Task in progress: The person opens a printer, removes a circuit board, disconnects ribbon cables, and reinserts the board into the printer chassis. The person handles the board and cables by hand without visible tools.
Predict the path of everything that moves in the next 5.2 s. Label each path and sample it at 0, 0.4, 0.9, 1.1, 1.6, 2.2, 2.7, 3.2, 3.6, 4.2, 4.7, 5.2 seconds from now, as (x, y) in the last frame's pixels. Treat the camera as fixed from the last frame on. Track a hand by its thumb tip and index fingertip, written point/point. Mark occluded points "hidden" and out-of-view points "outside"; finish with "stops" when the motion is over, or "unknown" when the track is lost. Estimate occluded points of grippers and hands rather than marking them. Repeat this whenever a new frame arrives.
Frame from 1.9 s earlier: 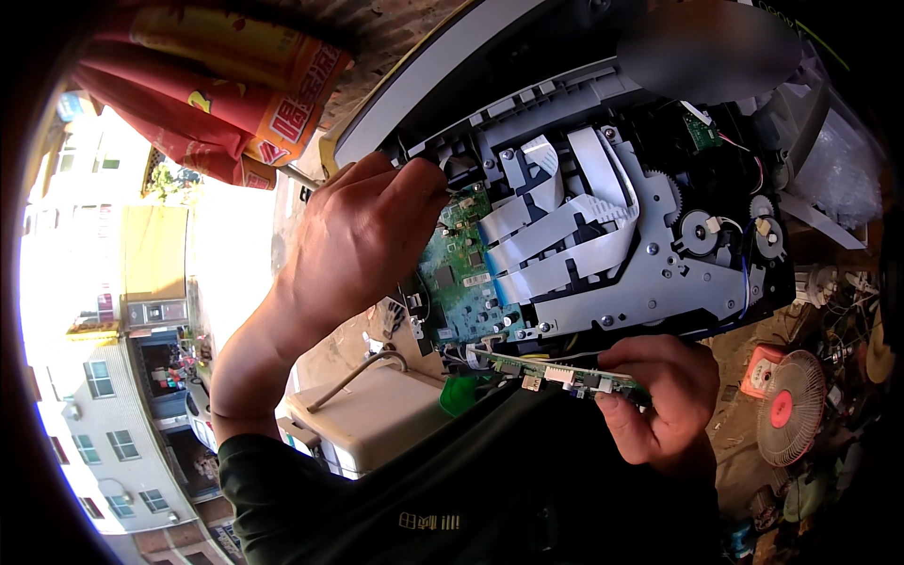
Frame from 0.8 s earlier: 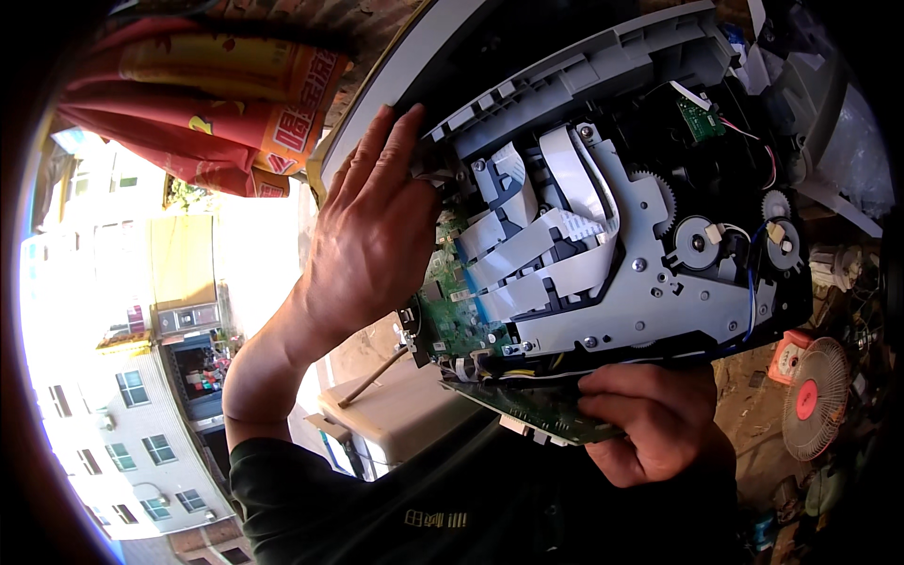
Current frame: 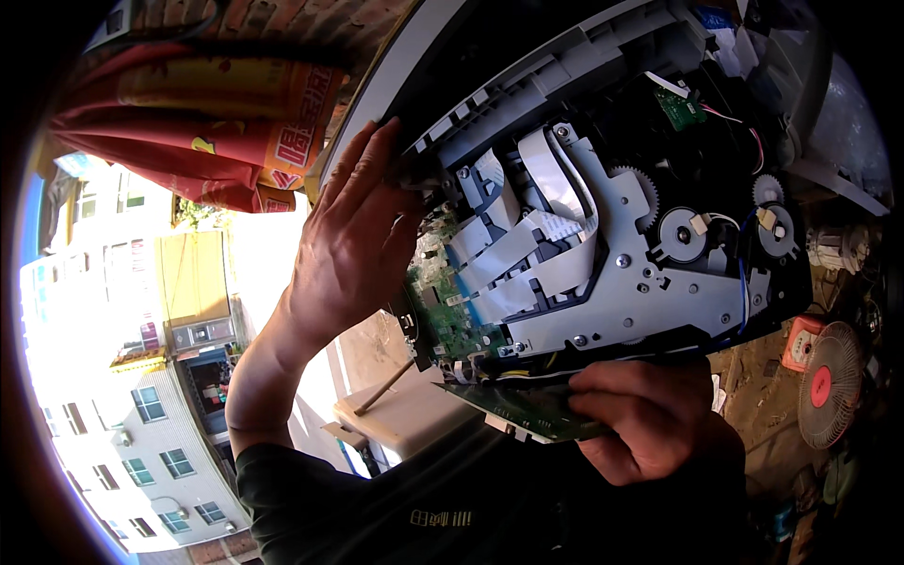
green circuit board: (520, 410) (537, 397) (543, 383) (543, 382) (545, 382) (538, 382) (533, 387) (532, 392) (536, 397) (576, 378) (658, 407) (474, 438)
narrow ribbon cable with blue tip: hidden (377, 237) hidden hidden hidden (420, 220) (421, 223) (418, 227) (396, 237) (382, 241) stops
left hand: (409, 213)/(409, 196) (356, 237)/(358, 219) (398, 264)/(391, 248) (395, 257)/(383, 246) (394, 256)/(388, 248) (395, 258)/(385, 251) (397, 261)/(381, 255) (393, 267)/(381, 258) (375, 259)/(368, 255) (366, 279)/(372, 252) (450, 474)/(462, 439) (462, 451)/(469, 431)
right hand: (582, 424)/(580, 400) (583, 413)/(592, 392) (583, 403)/(601, 383) (583, 400)/(601, 379) (587, 397)/(604, 376) (582, 399)/(597, 381) (578, 405)/(595, 386) (581, 410)/(592, 389) (580, 409)/(590, 386) (599, 398)/(620, 375) (675, 437)/(679, 395) (498, 446)/(500, 439)

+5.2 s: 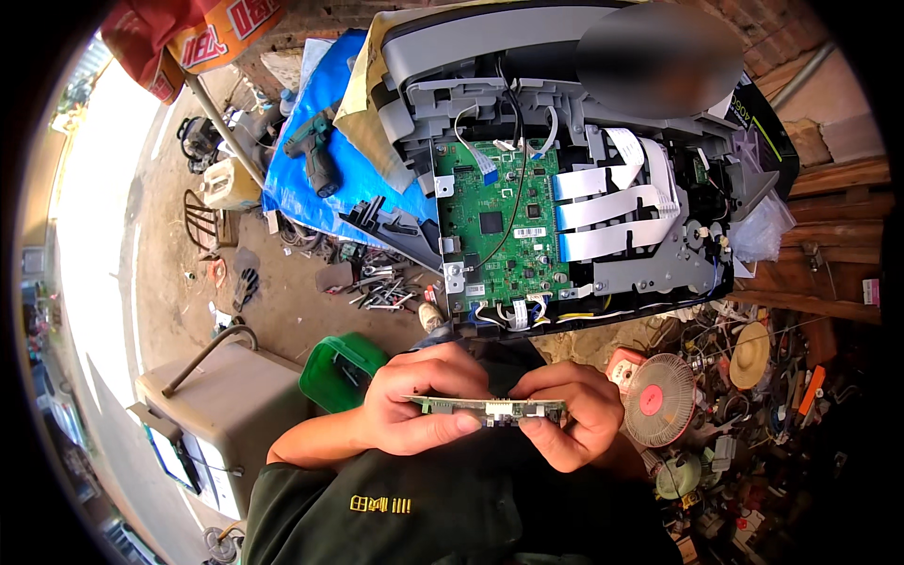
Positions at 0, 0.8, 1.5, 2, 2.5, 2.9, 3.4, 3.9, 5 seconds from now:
green circuit board: (487, 408) (442, 329) (435, 324) (424, 387) (376, 390) (400, 390) (494, 408) (527, 396) (546, 380)
left hand: (472, 428)/(486, 399) (420, 346)/(434, 274) (410, 329)/(408, 245) (386, 396)/(403, 303) (324, 382)/(361, 342) (363, 370)/(376, 367) (461, 417)/(477, 397) (495, 401)/(511, 384) (492, 392)/(521, 373)
right hand: (520, 411)/(526, 401) (552, 288)/(554, 243) (519, 175)/(496, 141) (490, 113)/(473, 108) (628, 197)/(630, 176) (645, 268)/(643, 244) (588, 301)/(578, 292) (571, 300)/(574, 297) (576, 185)/(599, 174)

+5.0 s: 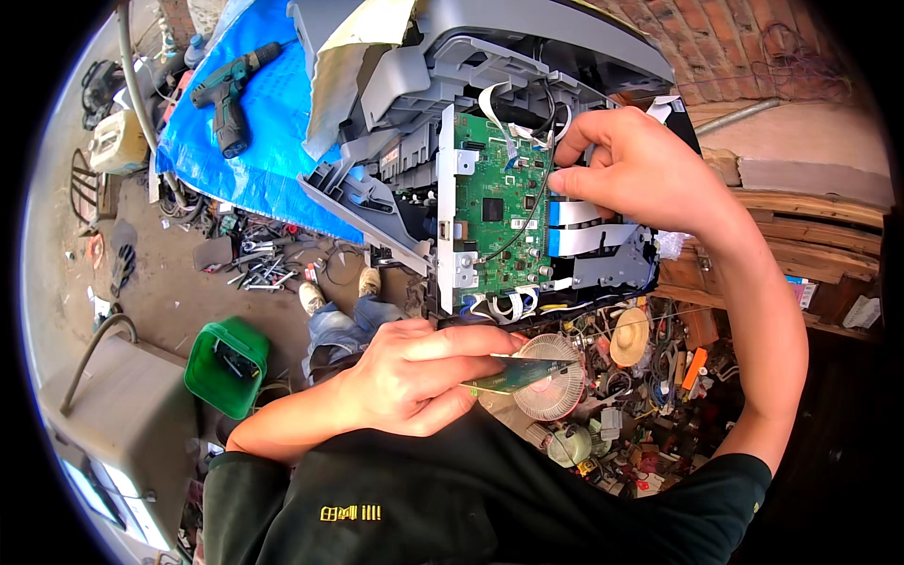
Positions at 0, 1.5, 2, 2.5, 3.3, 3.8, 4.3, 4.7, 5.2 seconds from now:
short white ribbon cable: hidden hidden hidden hidden (580, 156) (600, 169) (594, 187) (588, 156) (583, 191)
right hand: (563, 184)/(576, 175) (557, 173)/(583, 192) (560, 190)/(586, 203) (565, 190)/(579, 207) (575, 168)/(578, 146) (637, 176)/(632, 160) (638, 197)/(640, 175) (618, 162)/(619, 157) (614, 184)/(612, 169)

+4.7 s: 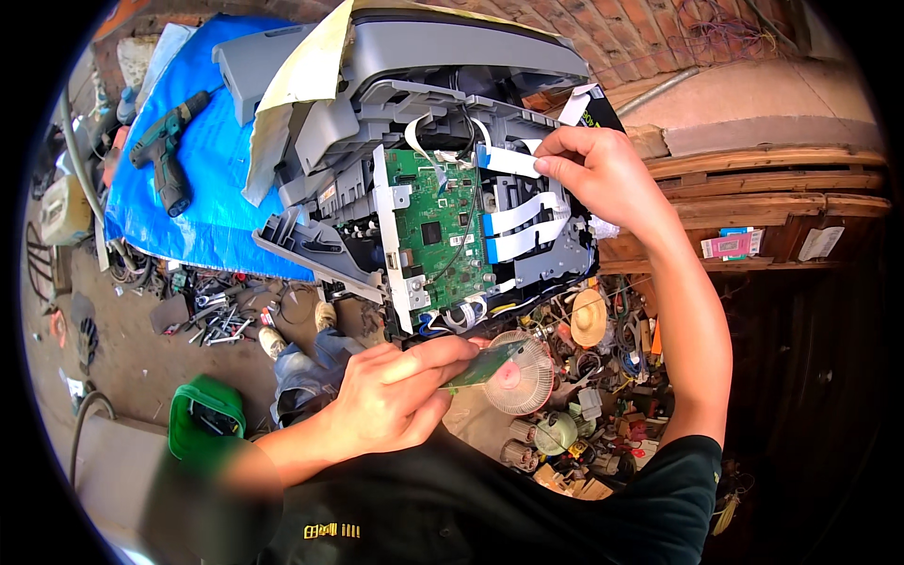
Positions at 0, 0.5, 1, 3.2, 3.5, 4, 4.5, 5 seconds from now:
short white ribbon cable: (513, 162) (513, 195) hidden (507, 170) stops
white ribbon cable with blue tip: (517, 216) (517, 216) (504, 224) (500, 221) (501, 193) stops
long wide white ribbon cable: (528, 240) (528, 240) (528, 240) (528, 240) (528, 240) (528, 240) (501, 245) (503, 245)
right hand: (542, 163)/(542, 158) (541, 184)/(537, 170) (506, 227)/(514, 214) (495, 223)/(515, 240) (498, 193)/(524, 210) (543, 215)/(544, 203) (502, 258)/(519, 247) (502, 251)/(514, 263)

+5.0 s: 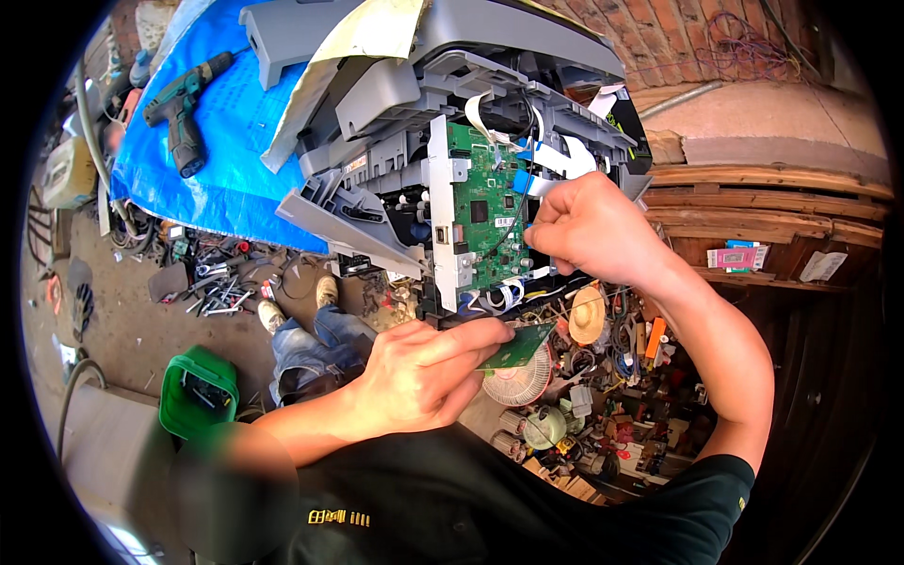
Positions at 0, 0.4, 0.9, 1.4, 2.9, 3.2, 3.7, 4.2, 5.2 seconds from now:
green circuit board: (517, 346) (518, 346) (511, 351) (485, 356) (504, 363) (490, 350) (491, 348) (494, 346) (487, 355)
long wide white ribbon cable: (537, 232) (537, 232) (551, 202) (562, 227) stops
wire bundle with white plug: hidden hidden hidden (495, 295) hidden hidden hidden hidden (461, 292)
left hand: (458, 371)/(491, 344) (460, 372)/(494, 342) (456, 375)/(490, 347) (432, 381)/(467, 351) (473, 304)/(474, 290) (481, 306)/(489, 304) (472, 305)/(481, 298) (458, 304)/(465, 299) (463, 312)/(461, 317)
right hand: (537, 237)/(546, 251) (533, 240)/(540, 259) (543, 212)/(555, 190) (570, 291)/(573, 279) (519, 351)/(513, 339) (509, 342)/(502, 329) (507, 343)/(500, 326) (510, 339)/(496, 320) (506, 352)/(482, 323)

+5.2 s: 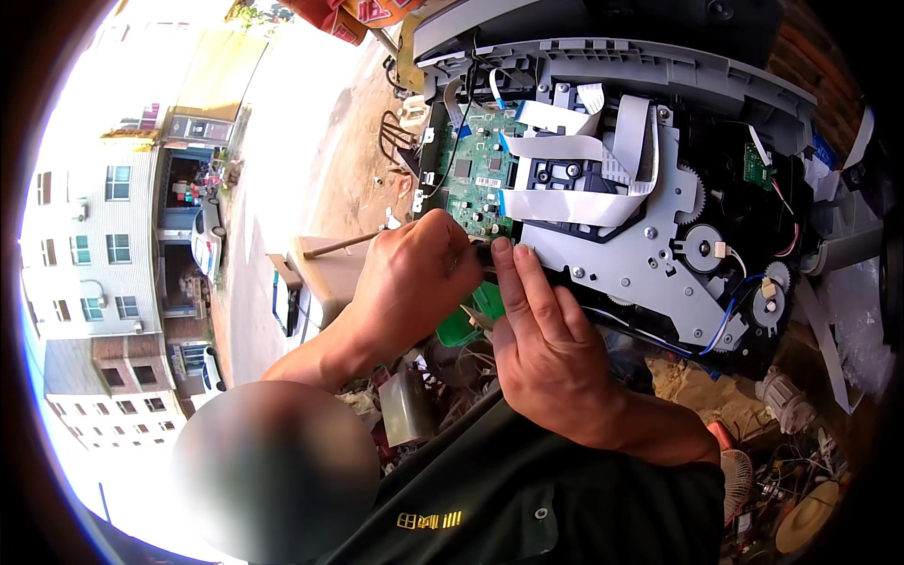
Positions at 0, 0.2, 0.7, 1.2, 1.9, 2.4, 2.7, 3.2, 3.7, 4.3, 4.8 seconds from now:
green circuit board: (479, 316) (483, 318) (485, 317) (487, 320) (494, 335) (491, 339) (495, 334) (487, 317) (491, 307) stops
wire bundle with white plug: (480, 244) (479, 245) (479, 244) (480, 246) (485, 257) (485, 279) (484, 255) (469, 249) hidden hidden hidden
left hand: (466, 257)/(453, 253) (467, 258)/(449, 251) (468, 256)/(452, 250) (471, 259)/(452, 254) (473, 268)/(459, 264) (471, 288)/(460, 277) (469, 267)/(460, 257) (442, 248)/(451, 228) (457, 248)/(458, 236) (467, 234)/(464, 224) (463, 226)/(471, 221)
right hand: (500, 335)/(519, 303) (506, 334)/(522, 304) (508, 331)/(523, 300) (514, 330)/(535, 334) (521, 335)/(542, 342) (520, 340)/(515, 303) (528, 332)/(546, 337) (517, 330)/(538, 336) (513, 324)/(532, 311) (511, 318)/(528, 298) (511, 311)/(528, 296)

